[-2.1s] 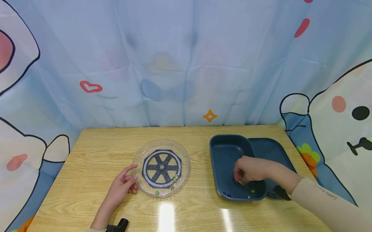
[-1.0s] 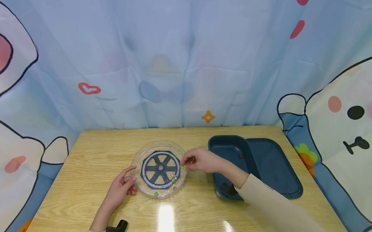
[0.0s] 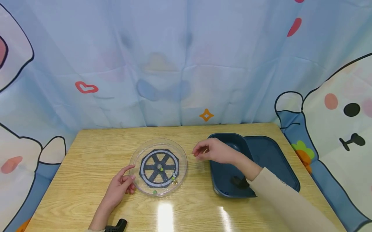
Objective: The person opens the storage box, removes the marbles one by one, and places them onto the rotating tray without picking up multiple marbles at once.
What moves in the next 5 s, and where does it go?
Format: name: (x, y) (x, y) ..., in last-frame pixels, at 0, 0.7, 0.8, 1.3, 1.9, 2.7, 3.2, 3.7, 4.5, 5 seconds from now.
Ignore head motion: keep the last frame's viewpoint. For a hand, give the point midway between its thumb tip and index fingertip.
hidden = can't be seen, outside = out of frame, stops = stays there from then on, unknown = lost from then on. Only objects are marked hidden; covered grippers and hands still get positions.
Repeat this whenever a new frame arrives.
teal glass marble: hidden hidden hidden hidden hidden (242, 195) (239, 196) (232, 183) (210, 159) (188, 158)
right hand: (205, 155) (239, 171) (242, 173) (252, 176) (254, 177) (252, 192) (249, 193) (241, 180) (220, 158) (199, 158)

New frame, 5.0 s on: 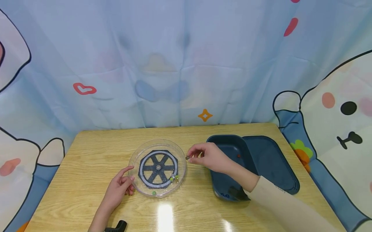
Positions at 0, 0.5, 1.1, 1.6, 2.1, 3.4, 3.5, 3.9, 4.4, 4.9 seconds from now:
teal glass marble: (187, 158) (173, 160) (176, 176) stops
green glass marble: (244, 191) (244, 191) (244, 191) (244, 191) (244, 191) (231, 184) (230, 181) (222, 172) (203, 160) (178, 162)
right hand: (198, 158) (183, 159) (206, 151) (232, 164) (248, 182) (239, 183) (238, 180) (231, 172) (212, 161) (188, 163)

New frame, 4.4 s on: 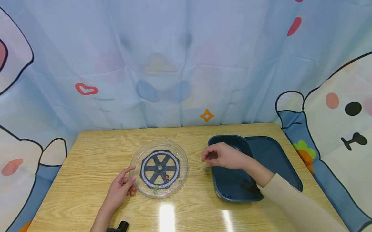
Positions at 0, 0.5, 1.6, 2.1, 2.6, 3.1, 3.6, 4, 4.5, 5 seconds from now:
green glass marble: (205, 160) (179, 163) hidden (176, 153) stops
blue glass marble: (229, 197) (229, 197) (229, 197) (229, 197) (229, 197) (223, 189) (218, 182) (218, 180) (217, 169) (205, 164)
right hand: (214, 161) (190, 163) (218, 154) (232, 181) (240, 191) (230, 185) (228, 179) (228, 179) (227, 168) (215, 163)

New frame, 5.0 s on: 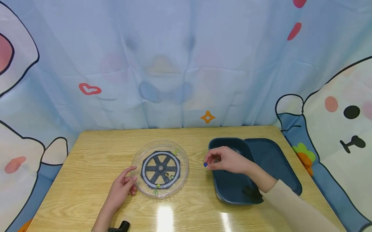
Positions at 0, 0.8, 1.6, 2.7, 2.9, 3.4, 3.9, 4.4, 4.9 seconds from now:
blue glass marble: (206, 164) (177, 164) (168, 181) stops
blue glass marble: (225, 197) (225, 197) (225, 197) hidden hidden hidden hidden (223, 164) (222, 164)
right hand: (216, 164) (186, 165) (220, 151) (238, 167) (230, 168) (226, 165) (228, 164) stops

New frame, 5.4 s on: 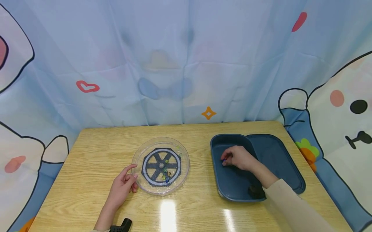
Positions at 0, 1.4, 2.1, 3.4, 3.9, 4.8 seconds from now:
blue glass marble: (222, 161) (179, 167) (159, 188) stops
right hand: (231, 160) (188, 167) (190, 165) (232, 150) (237, 149) (229, 156)

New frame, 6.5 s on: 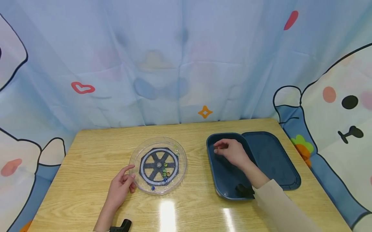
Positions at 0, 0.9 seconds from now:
red glass marble: (215, 148) (182, 157)
right hand: (223, 147) (192, 158)

